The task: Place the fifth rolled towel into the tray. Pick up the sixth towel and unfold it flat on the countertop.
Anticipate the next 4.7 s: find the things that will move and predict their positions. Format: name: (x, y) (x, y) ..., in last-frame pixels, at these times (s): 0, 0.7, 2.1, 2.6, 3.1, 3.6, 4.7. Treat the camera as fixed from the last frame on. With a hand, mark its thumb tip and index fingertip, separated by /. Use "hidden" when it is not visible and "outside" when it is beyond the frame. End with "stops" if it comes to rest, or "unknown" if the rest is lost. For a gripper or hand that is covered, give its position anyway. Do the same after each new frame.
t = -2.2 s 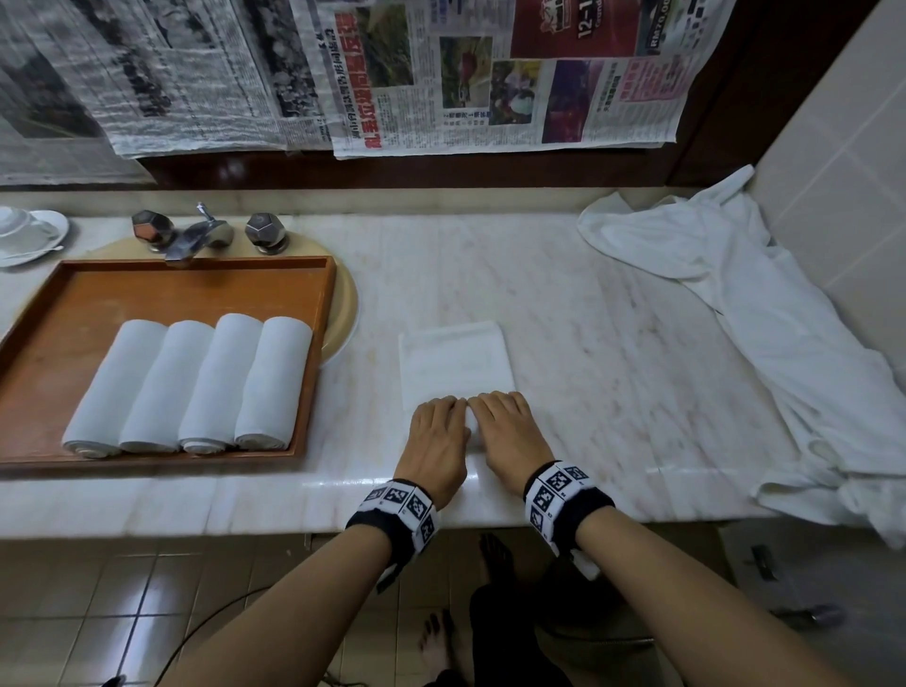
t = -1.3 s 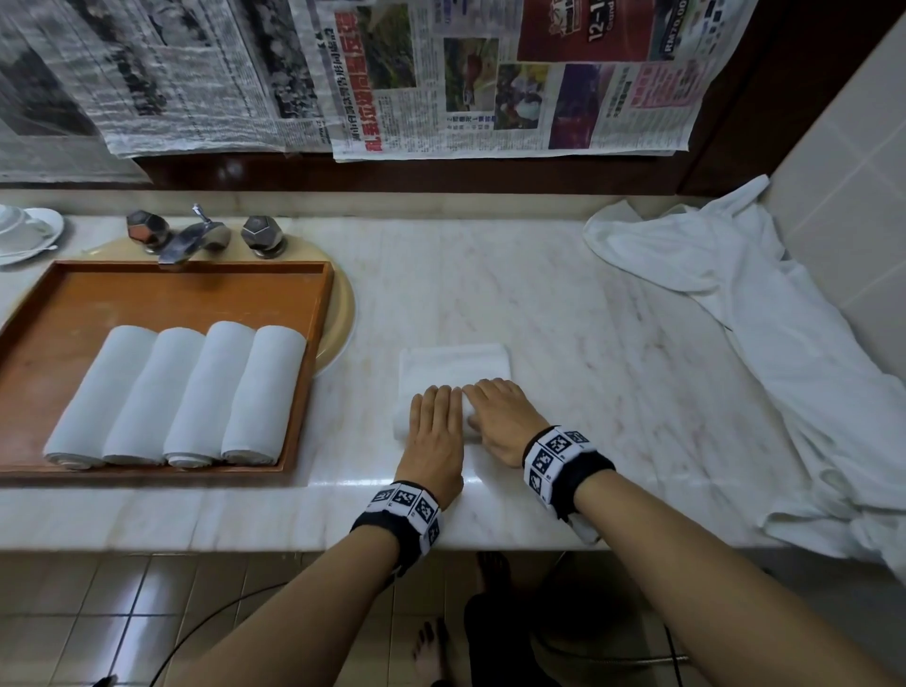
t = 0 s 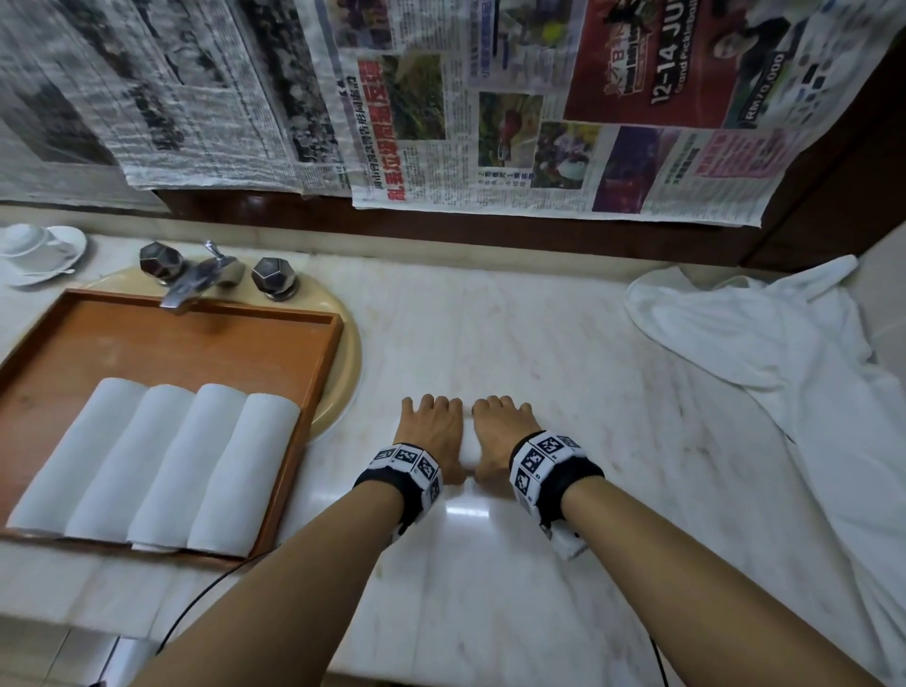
white hand towel (rolled up): (469, 436) (108, 345) (40, 447) (38, 445) (18, 460) hidden hidden
white hand towel: (722, 329) (722, 329) (722, 329) (722, 329) (722, 329) (722, 329) outside
left hand: (471, 472)/(454, 411) (132, 393)/(100, 357) (56, 420)/(56, 439) (57, 423)/(58, 430) (69, 395)/(52, 377) (679, 434)/(671, 427) outside
right hand: (469, 474)/(478, 415) (190, 399)/(243, 337) (239, 439)/(306, 411) (241, 439)/(306, 412) (238, 408)/(291, 385) (709, 466)/(718, 447) outside

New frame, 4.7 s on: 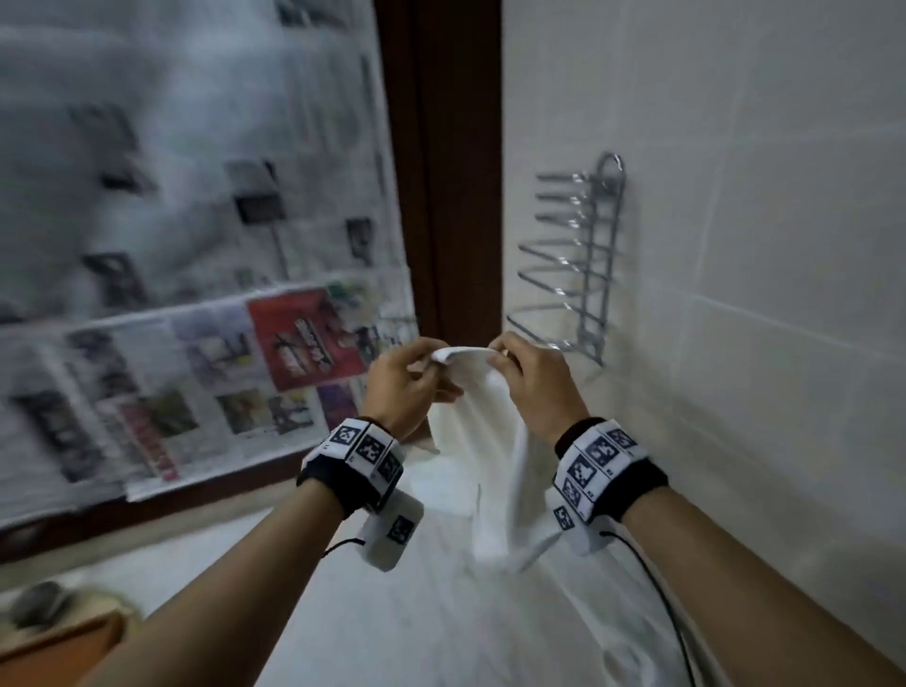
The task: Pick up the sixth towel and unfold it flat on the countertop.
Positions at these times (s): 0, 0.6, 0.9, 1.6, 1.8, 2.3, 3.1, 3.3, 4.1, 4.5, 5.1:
white hand towel: (493, 460) (278, 409) (229, 425) (168, 478) (130, 445) (243, 560) outside (323, 680) (311, 683) stops
left hand: (435, 360)/(444, 355) (139, 170)/(141, 170) (50, 154)/(46, 143) outside outside (63, 348)/(46, 365) (292, 643)/(270, 613) (306, 629)/(286, 607) outside outside outside
right hand: (482, 347)/(483, 353) (271, 203)/(285, 197) (294, 201)/(312, 199) (317, 90)/(324, 143) (306, 30)/(281, 47) (342, 308)/(342, 324) (349, 616)/(369, 573) (325, 637)/(344, 593) outside outside outside

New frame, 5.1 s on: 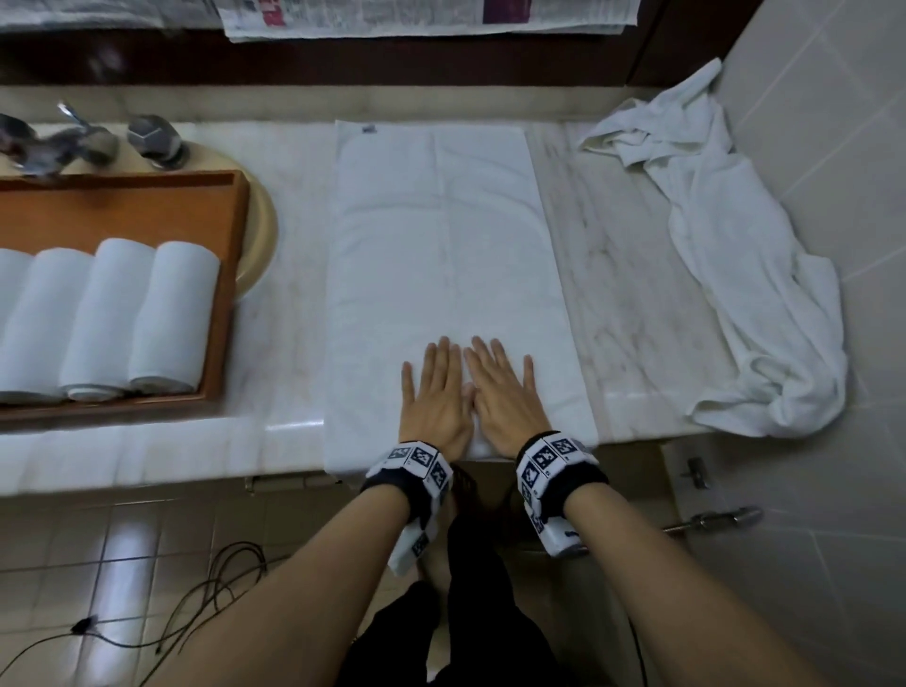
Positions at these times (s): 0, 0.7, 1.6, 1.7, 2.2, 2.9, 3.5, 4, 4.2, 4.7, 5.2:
white hand towel: (450, 295) (449, 294) (455, 268) (455, 264) (454, 253) (453, 242) (448, 251) (450, 265) (452, 288) stops
left hand: (466, 384)/(451, 345) (369, 310)/(335, 293) (403, 200)/(372, 195) (447, 192)/(433, 182) (437, 173)/(425, 163) (432, 138)/(421, 133) (380, 154)/(363, 136) (436, 223)/(428, 204) (367, 223)/(343, 204) (401, 298)/(382, 269) (408, 327)/(385, 295)
right hand: (476, 386)/(474, 344) (512, 310)/(546, 286) (496, 219)/(526, 197) (460, 212)/(469, 185) (466, 192)/(473, 167) (448, 163)/(457, 132) (488, 164)/(504, 138) (444, 247)/(452, 213) (511, 232)/(536, 205) (480, 309)/(493, 270) (476, 339)/(494, 298)

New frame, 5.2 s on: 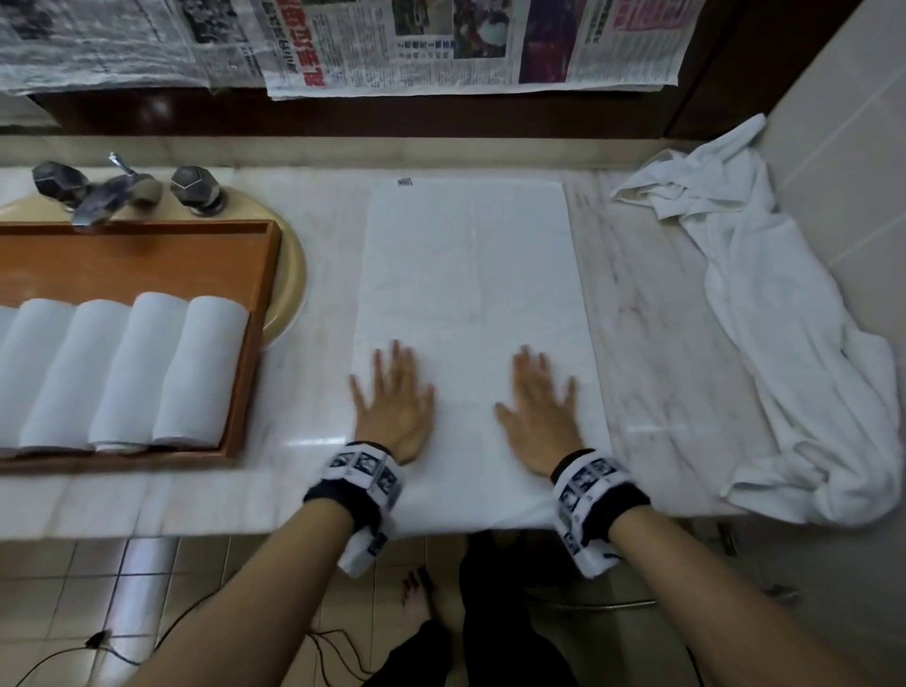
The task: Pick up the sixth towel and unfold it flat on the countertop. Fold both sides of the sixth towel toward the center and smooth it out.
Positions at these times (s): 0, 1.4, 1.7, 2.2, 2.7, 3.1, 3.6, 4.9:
white hand towel: (474, 354) (476, 353) (477, 350) (478, 332) (476, 311) (480, 308) (474, 324) (453, 313)
left hand: (430, 388)/(408, 351) (456, 400)/(432, 365) (415, 339)/(383, 320) (455, 269)/(430, 252) (460, 235)/(449, 220) (457, 222)/(449, 205) (416, 234)/(398, 203) (506, 231)/(481, 244)
right hand: (499, 402)/(518, 358) (507, 416)/(523, 371) (526, 351)/(557, 320) (503, 284)/(524, 255) (502, 253)/(510, 224) (506, 228)/(512, 200) (559, 192)/(558, 187) (482, 139)/(477, 145)

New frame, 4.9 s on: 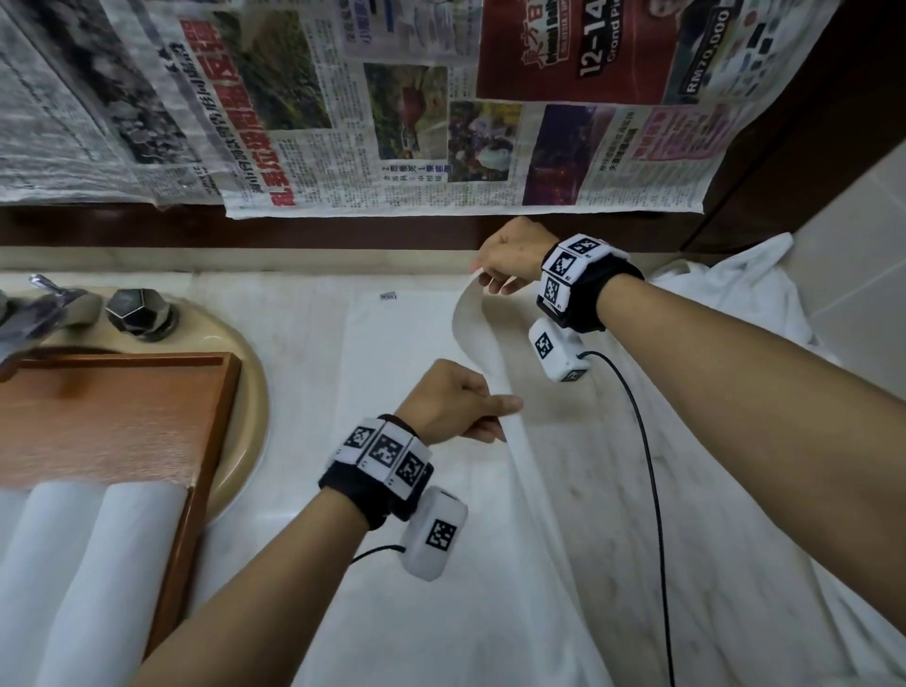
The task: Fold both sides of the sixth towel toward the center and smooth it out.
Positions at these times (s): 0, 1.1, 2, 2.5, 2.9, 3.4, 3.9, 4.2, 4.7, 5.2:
white hand towel: (446, 496) (395, 470) (402, 467) (407, 515) (403, 537) (390, 565) (389, 578) (385, 589) (387, 577) (382, 589)
left hand: (512, 400)/(482, 417) (338, 394)/(337, 413) (340, 395)/(340, 413) (350, 411)/(336, 399) (420, 564)/(440, 551) outside outside outside outside outside
right hand: (480, 268)/(475, 275) (386, 290)/(374, 294) (369, 364)/(356, 325) (440, 425)/(446, 383) (439, 533)/(444, 453) (441, 607)/(439, 530) (448, 669)/(449, 565) (450, 662)/(448, 577) outside outside

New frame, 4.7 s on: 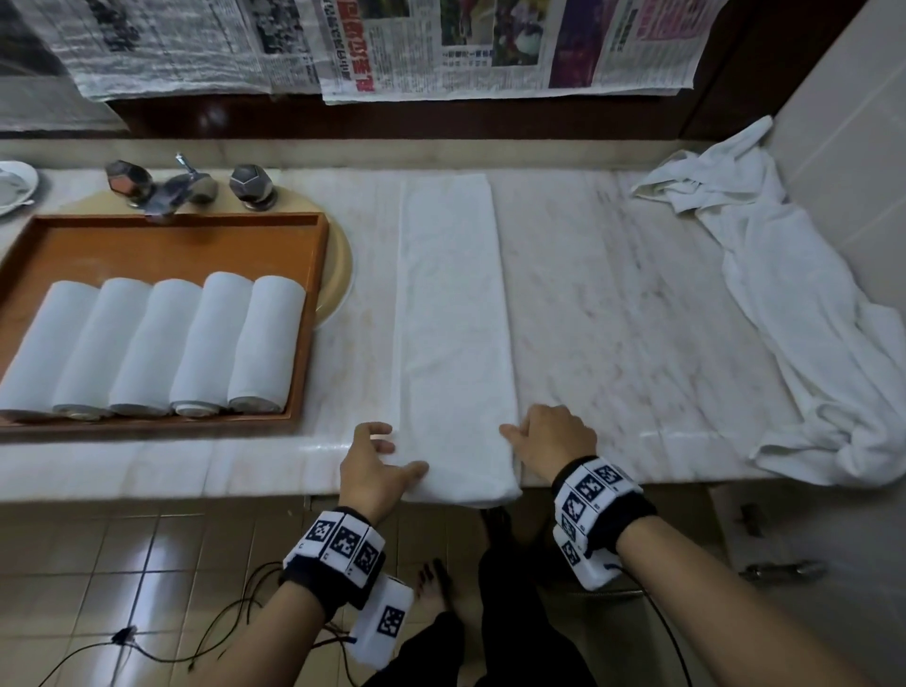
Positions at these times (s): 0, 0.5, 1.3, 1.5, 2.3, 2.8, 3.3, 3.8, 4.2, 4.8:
white hand towel: (454, 340) (451, 349) (448, 342) (448, 339) (447, 335) (446, 339) (451, 341) (446, 325) (452, 298) (454, 297)
left hand: (424, 461)/(393, 434) (399, 441)/(395, 459) (397, 448)/(395, 454) (396, 448)/(394, 454) (392, 412)/(391, 421) (400, 356)/(374, 340) (452, 276)/(430, 259) (408, 227)/(382, 222) (445, 261)/(435, 232) (454, 270)/(447, 240)
right hand: (506, 419)/(529, 426) (501, 450)/(514, 432) (417, 393)/(399, 397) (405, 385)/(398, 393) (402, 349)/(388, 359) (438, 328)/(437, 295) (474, 295)/(472, 271) (474, 275)/(477, 252) (469, 259)/(481, 231) (467, 278)/(472, 247)

